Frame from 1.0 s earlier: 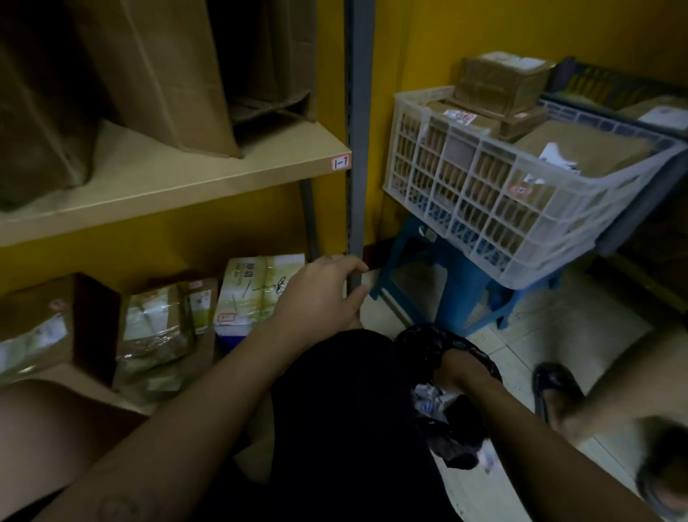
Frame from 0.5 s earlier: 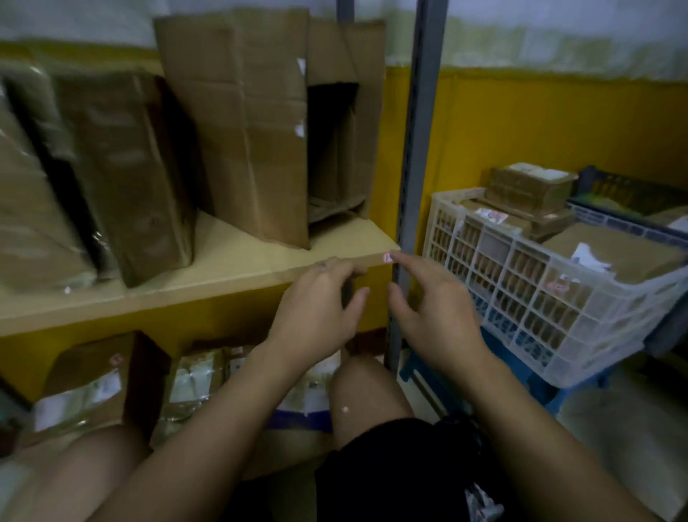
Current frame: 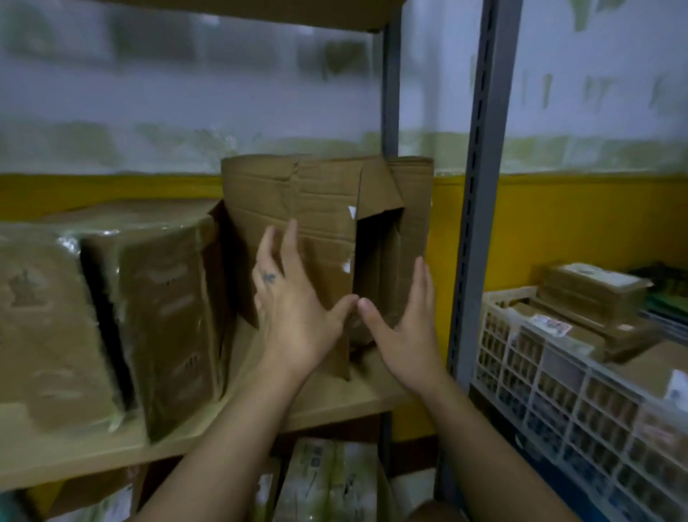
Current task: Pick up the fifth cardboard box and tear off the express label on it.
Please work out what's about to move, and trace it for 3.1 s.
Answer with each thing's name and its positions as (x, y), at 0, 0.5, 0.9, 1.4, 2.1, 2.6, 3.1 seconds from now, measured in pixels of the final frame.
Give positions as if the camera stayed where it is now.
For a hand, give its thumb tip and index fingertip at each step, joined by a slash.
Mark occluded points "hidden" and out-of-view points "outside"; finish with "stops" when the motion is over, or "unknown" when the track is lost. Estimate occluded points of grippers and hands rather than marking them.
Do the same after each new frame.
open brown cardboard box with loose flaps: (328, 256) (328, 254) (317, 236) (317, 239) (332, 287) (326, 294) (309, 298)
left hand: (358, 295)/(290, 220) (369, 298)/(278, 229) (302, 263)/(241, 210) (289, 149)/(260, 121) (330, 209)/(315, 211) (326, 218)/(323, 227) (344, 255)/(326, 215)
right hand: (362, 299)/(418, 253) (384, 303)/(410, 278) (355, 299)/(385, 270) (395, 199)/(398, 199) (352, 172)/(358, 183) (350, 215)/(345, 225) (335, 216)/(327, 226)

